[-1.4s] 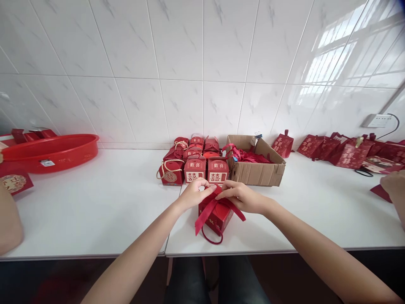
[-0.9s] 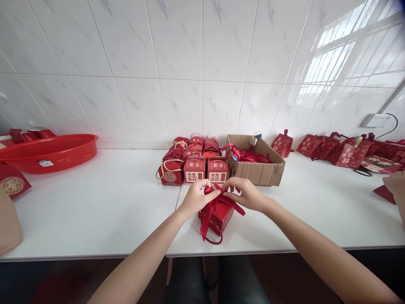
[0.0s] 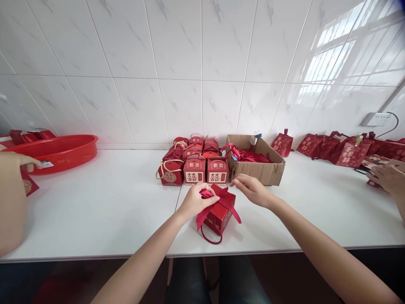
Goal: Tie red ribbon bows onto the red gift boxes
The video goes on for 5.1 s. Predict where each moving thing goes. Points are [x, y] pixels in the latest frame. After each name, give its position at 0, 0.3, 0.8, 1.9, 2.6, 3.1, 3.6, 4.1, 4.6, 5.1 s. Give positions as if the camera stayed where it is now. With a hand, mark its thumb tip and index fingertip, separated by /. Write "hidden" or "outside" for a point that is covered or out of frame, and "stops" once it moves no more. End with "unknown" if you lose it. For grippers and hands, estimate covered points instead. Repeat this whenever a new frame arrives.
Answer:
red gift box with cord handle: [218, 212] [219, 213] [217, 213] [216, 216] [217, 217] [216, 216] [216, 211] [208, 191] [208, 185] [209, 182]
red ribbon bow: [216, 198] [217, 198] [218, 199] [218, 200] [223, 202] [221, 199] [220, 196] [212, 193] [214, 199] [213, 201]
left hand: [221, 197]/[214, 196] [222, 198]/[215, 197] [222, 198]/[216, 197] [221, 202]/[217, 198] [225, 202]/[215, 199] [217, 192]/[211, 200] [219, 187]/[213, 191] [211, 184]/[203, 188] [213, 184]/[208, 190] [213, 183]/[204, 189]
right hand: [233, 182]/[230, 189] [227, 185]/[233, 198] [225, 188]/[228, 195] [223, 196]/[233, 195] [220, 181]/[239, 187] [222, 192]/[231, 194] [219, 195]/[224, 196] [213, 190]/[218, 191] [214, 194]/[218, 195] [215, 194]/[220, 195]

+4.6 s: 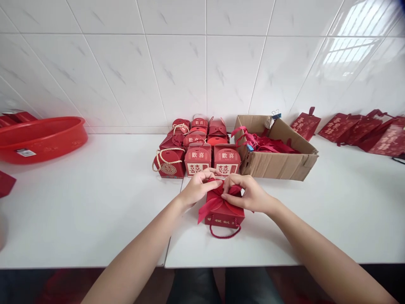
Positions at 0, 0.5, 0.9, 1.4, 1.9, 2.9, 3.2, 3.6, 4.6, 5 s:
red gift box with cord handle: [225, 209] [228, 206] [231, 200] [228, 204] [222, 212] [404, 162] [404, 162] [404, 162] [404, 162] hidden
red ribbon bow: [221, 196] [221, 198] [222, 198] [223, 197] [404, 154] [404, 154] [404, 154] [404, 154] hidden hidden
left hand: [222, 182]/[216, 189] [222, 182]/[211, 188] [217, 179]/[211, 189] [210, 173]/[208, 189] [206, 167]/[217, 176] [210, 167]/[221, 172] [211, 168]/[221, 172] [214, 175]/[213, 170] [213, 179]/[212, 173] [213, 180]/[212, 173]
right hand: [224, 196]/[230, 197] [226, 197]/[233, 198] [237, 182]/[239, 191] [239, 177]/[229, 184] [255, 227]/[242, 183] [329, 211]/[363, 209] [330, 212]/[353, 210] [329, 157]/[331, 142] [292, 126]/[281, 125] unknown

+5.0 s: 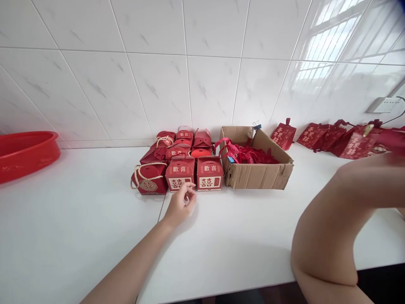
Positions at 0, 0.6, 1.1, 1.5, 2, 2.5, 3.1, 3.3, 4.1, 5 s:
cardboard box of ribbons: [255, 160] [255, 160] [254, 161] [262, 161] [269, 152] stops
red gift box with rounded flaps: [210, 174] [210, 174] [210, 174] [210, 174] [210, 174] [207, 189] [209, 195] [207, 198] [210, 195] [210, 195]
long red ribbon: hidden hidden hidden hidden hidden hidden [286, 252] [238, 205] [256, 227] [255, 230]
left hand: [196, 195]/[195, 188] [197, 196]/[196, 188] [196, 196]/[196, 188] [197, 197]/[197, 189] [196, 197]/[198, 188] [186, 185]/[188, 183] [198, 199]/[203, 186] [198, 200]/[202, 188] [196, 197]/[191, 178] [198, 198]/[193, 179]

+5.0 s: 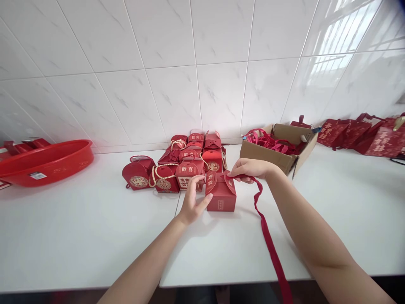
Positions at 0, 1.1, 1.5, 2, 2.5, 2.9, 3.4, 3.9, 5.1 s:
long red ribbon: [264, 224] [263, 224] [262, 224] [270, 207] [280, 185] [250, 196] [240, 198] [241, 199] [239, 205]
left hand: [210, 194]/[205, 177] [210, 195]/[204, 177] [209, 195]/[205, 177] [212, 197]/[206, 179] [217, 207]/[222, 191] [208, 196]/[208, 186] [203, 192]/[198, 181] [204, 193]/[197, 180] [202, 168]/[200, 174]
right hand: [227, 176]/[243, 180] [218, 173]/[223, 172] [221, 182]/[227, 180] unknown

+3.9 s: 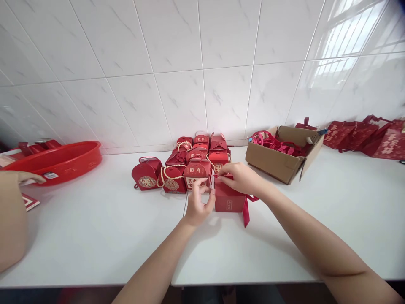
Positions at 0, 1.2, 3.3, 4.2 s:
long red ribbon: [251, 198] [250, 205] [208, 179] [209, 175]
left hand: [214, 192]/[207, 180] [212, 168]/[210, 174] [164, 153]/[155, 160] [172, 137]/[167, 130]
right hand: [222, 177]/[221, 182] [226, 176]/[215, 176] [250, 186]/[254, 188] [253, 147]/[242, 139]

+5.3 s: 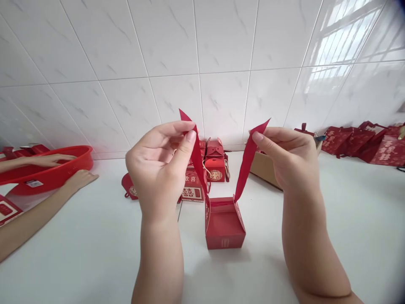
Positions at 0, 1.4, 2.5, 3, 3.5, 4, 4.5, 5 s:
red gift box with rounded flaps: [225, 225] [226, 237] [234, 235] [234, 235] [235, 237] stops
long red ribbon: [221, 201] [225, 210] [232, 208] stops
left hand: [197, 133]/[194, 127] [198, 132]/[192, 128] [209, 137]/[206, 131] [213, 140]/[213, 130] [208, 139]/[206, 126] [209, 139]/[205, 126] [209, 139]/[204, 126] [218, 142]/[209, 132]
right hand: [256, 136]/[254, 134] [272, 130]/[272, 128] [272, 132]/[272, 131] [274, 130]/[276, 129] [275, 130]/[275, 130] [275, 131]/[273, 130] [275, 131]/[273, 130] [272, 131]/[266, 134]

